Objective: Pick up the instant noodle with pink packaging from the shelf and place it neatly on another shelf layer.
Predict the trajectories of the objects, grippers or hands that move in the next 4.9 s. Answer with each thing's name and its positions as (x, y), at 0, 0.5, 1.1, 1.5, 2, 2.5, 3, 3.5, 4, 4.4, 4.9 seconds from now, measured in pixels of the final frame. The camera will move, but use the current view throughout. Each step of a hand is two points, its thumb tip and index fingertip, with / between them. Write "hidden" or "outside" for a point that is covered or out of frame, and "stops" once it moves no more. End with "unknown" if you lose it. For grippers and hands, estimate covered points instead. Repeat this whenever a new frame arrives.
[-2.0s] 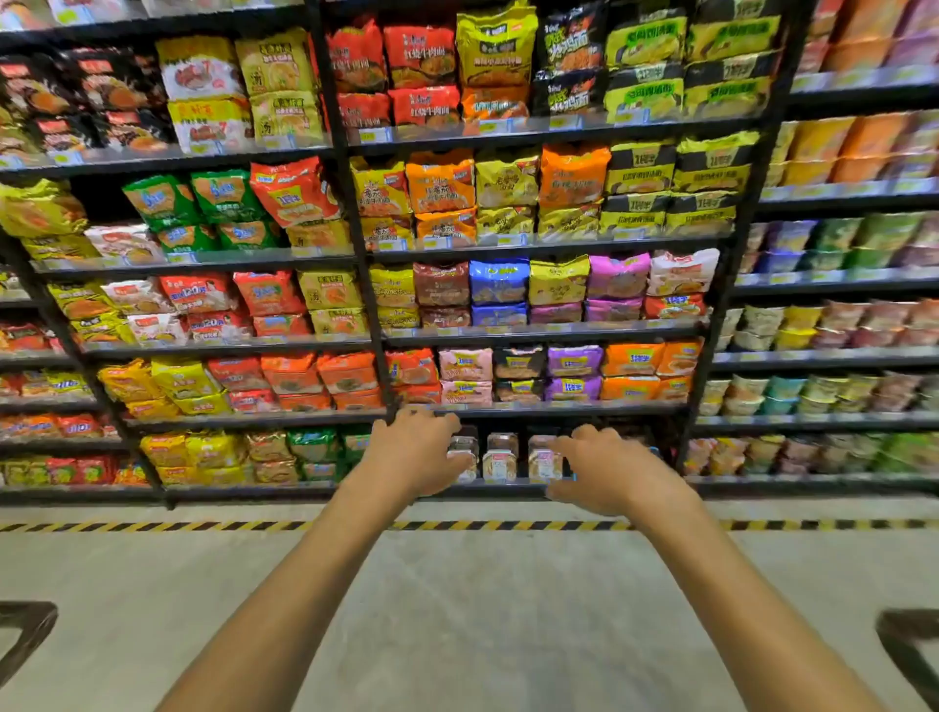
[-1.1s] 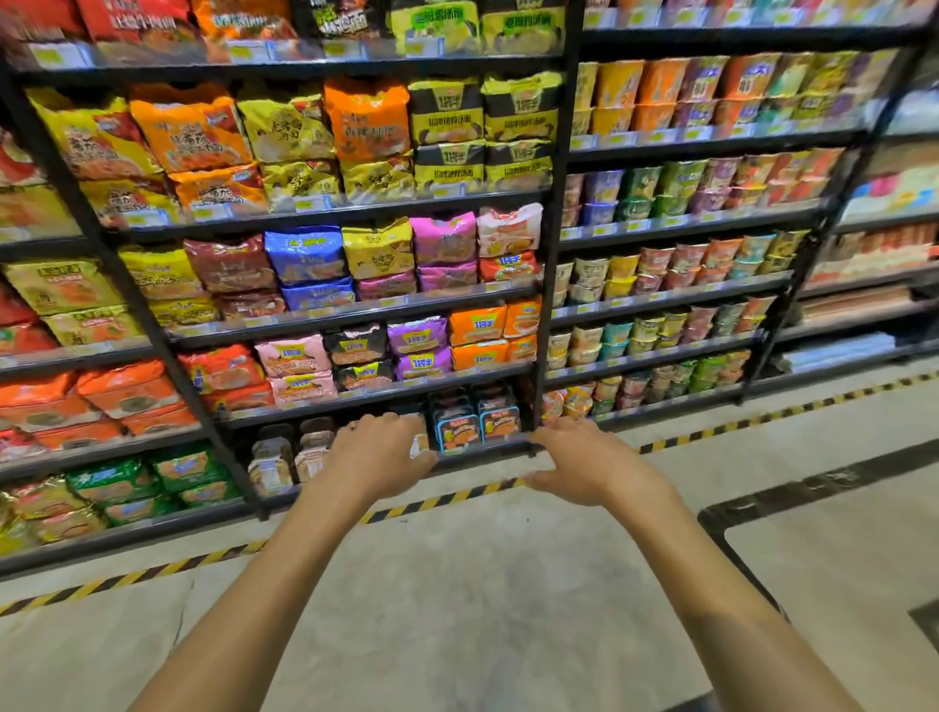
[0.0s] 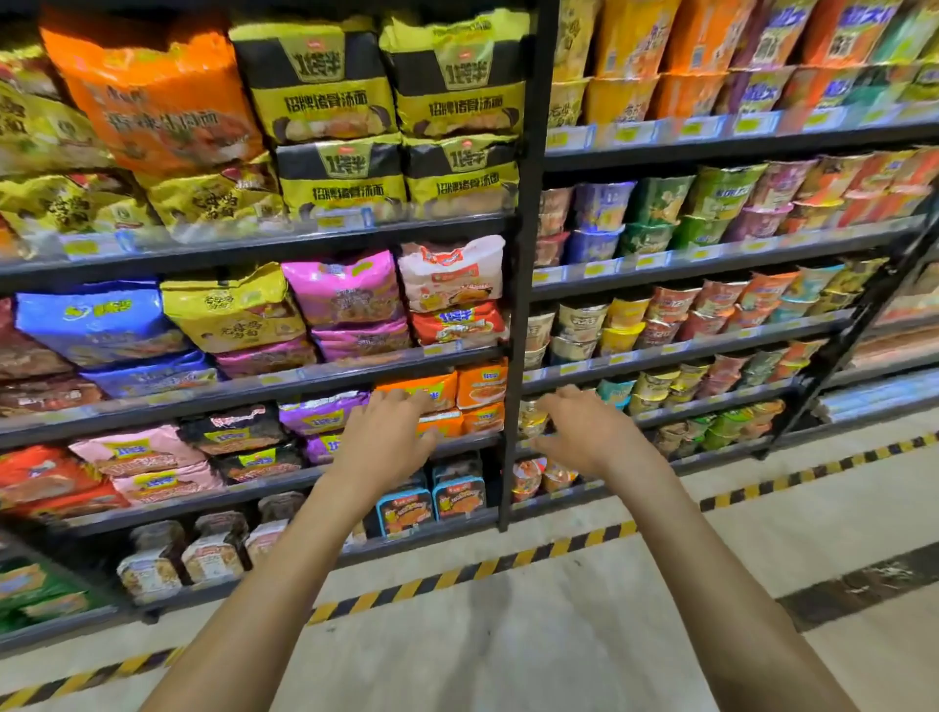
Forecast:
pale pink instant noodle multipack: (452, 273) (452, 273) (452, 273) (454, 269) (456, 270) (456, 271) (458, 275) (469, 286) (474, 336) (385, 419) outside
left hand: (436, 426)/(428, 397) (439, 348)/(428, 330) (429, 317)/(418, 288) (439, 310)/(411, 278) (443, 306)/(418, 262) (443, 312)/(413, 266) (450, 314)/(412, 277) (456, 324)/(417, 285) (467, 386)/(409, 344) (392, 504)/(295, 473) unknown
right hand: (529, 436)/(538, 402) (513, 352)/(513, 333) (487, 320)/(485, 287) (479, 294)/(495, 262) (469, 300)/(493, 261) (464, 296)/(495, 259) (472, 307)/(498, 258) (488, 332)/(511, 284) (499, 382)/(516, 313) (437, 456)/(433, 364) outside

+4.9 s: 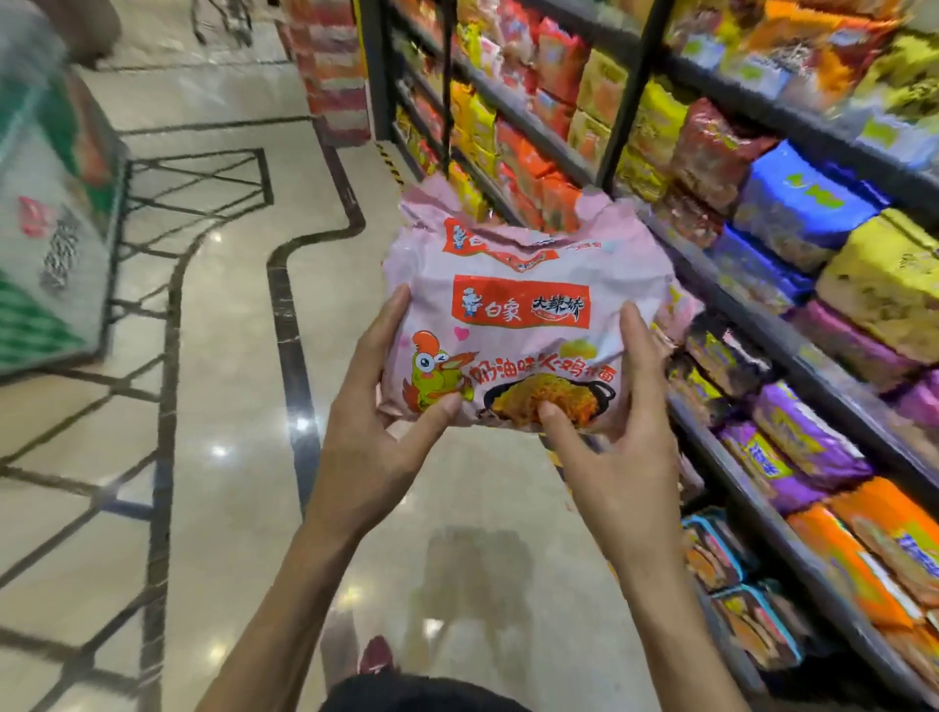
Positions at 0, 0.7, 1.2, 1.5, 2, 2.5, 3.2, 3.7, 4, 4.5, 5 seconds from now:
pale pink instant noodle multipack: (525, 317) (256, 132) (243, 47) (249, 18) outside outside outside outside outside outside outside
left hand: (458, 398)/(405, 293) (234, 185)/(176, 118) (228, 92)/(183, 40) (236, 59)/(201, 12) outside outside outside outside outside outside outside
right hand: (547, 409)/(624, 309) (296, 199)/(321, 121) (279, 102)/(290, 42) (278, 63)/(288, 10) (308, 5)/outside outside outside outside outside outside outside

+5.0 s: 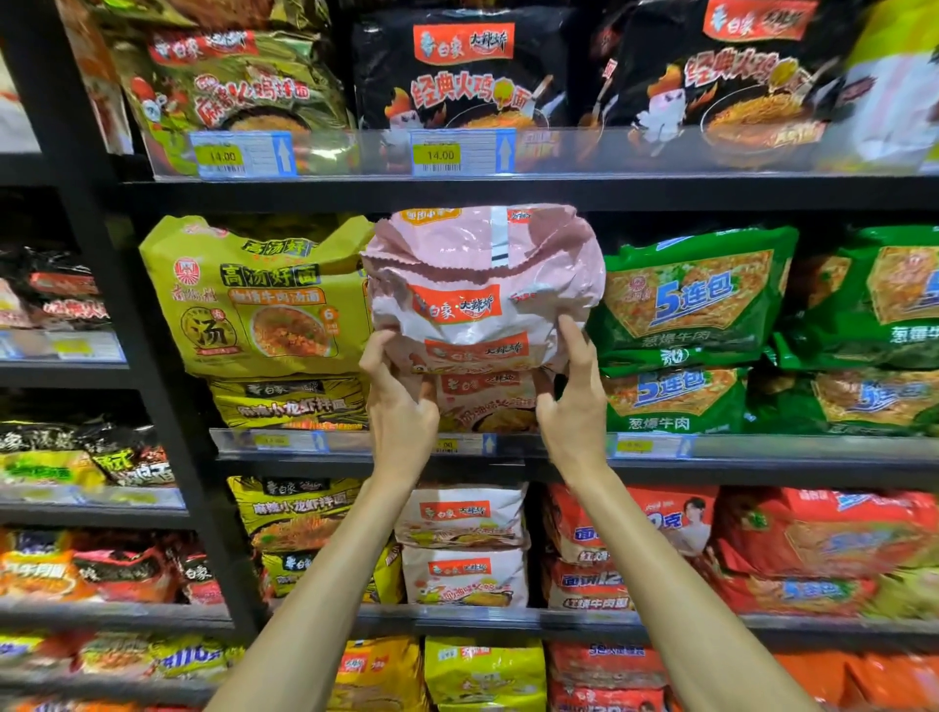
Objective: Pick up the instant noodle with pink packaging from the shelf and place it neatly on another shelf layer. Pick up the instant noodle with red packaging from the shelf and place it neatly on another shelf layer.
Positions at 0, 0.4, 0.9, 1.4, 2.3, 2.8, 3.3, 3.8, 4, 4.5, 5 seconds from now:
left hand: (422, 390)/(397, 334) (427, 361)/(393, 289) (420, 346)/(390, 269) (424, 358)/(395, 281) (418, 477)/(418, 420) (413, 529)/(423, 473) (653, 686)/(624, 584) outside outside outside outside
right hand: (550, 386)/(566, 313) (547, 358)/(570, 283) (531, 336)/(558, 264) (535, 351)/(562, 277) (517, 489)/(524, 431) (535, 600)/(546, 520) outside/(846, 679) unknown

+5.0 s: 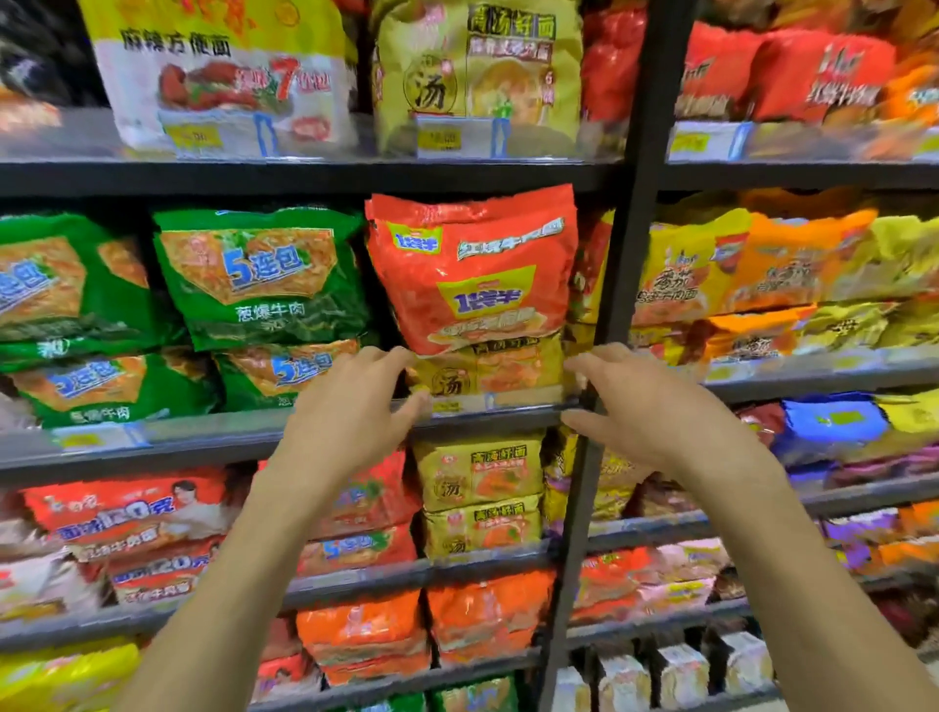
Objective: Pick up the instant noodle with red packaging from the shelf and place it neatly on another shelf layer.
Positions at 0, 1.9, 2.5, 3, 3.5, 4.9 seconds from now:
red instant noodle multipack: (474, 270) (490, 271) (637, 420) (846, 629) outside outside
left hand: (430, 389)/(415, 353) (438, 336)/(379, 263) unknown
right hand: (564, 407)/(569, 363) (529, 350)/(579, 240) unknown

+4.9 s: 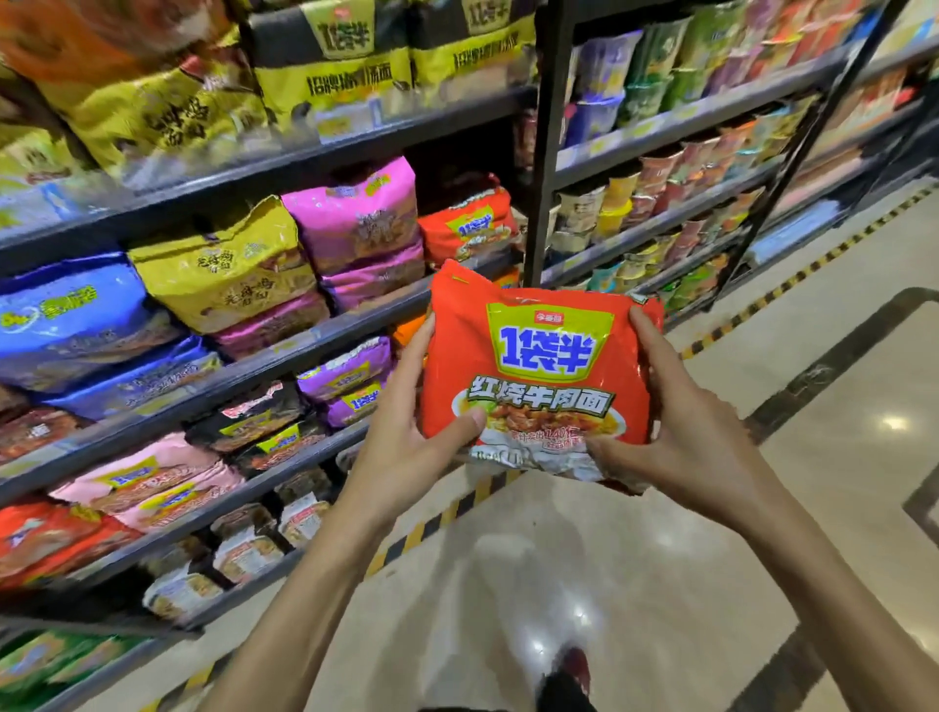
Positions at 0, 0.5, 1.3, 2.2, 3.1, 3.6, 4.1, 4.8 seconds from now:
red instant noodle multipack: (540, 376) (546, 249) (496, 186) (476, 177) (461, 179) (467, 177) stops
left hand: (484, 407)/(435, 313) (516, 279)/(473, 216) (473, 236)/(439, 190) (453, 214)/(429, 186) (439, 197)/(410, 172) (452, 213)/(418, 170) (457, 227)/(420, 186) (466, 229)/(443, 204)
right hand: (588, 443)/(637, 305) (588, 278)/(601, 177) (529, 226)/(539, 149) (513, 185)/(511, 137) (502, 177)/(493, 133) (504, 183)/(501, 130) (509, 189)/(511, 131) (521, 208)/(514, 165)

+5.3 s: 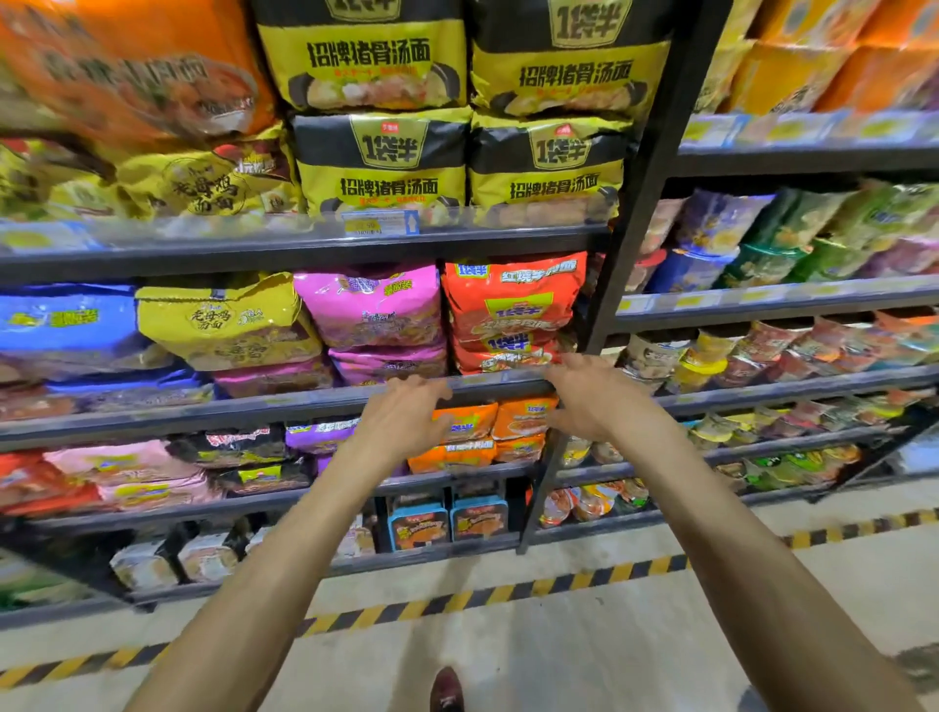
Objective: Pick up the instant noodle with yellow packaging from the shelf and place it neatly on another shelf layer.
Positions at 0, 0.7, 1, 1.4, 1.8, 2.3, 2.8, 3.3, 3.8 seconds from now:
left hand: (450, 416)/(445, 390) (195, 586)/(165, 523) outside unknown
right hand: (541, 415)/(543, 369) (352, 547)/(339, 452) (106, 687)/(108, 549) unknown

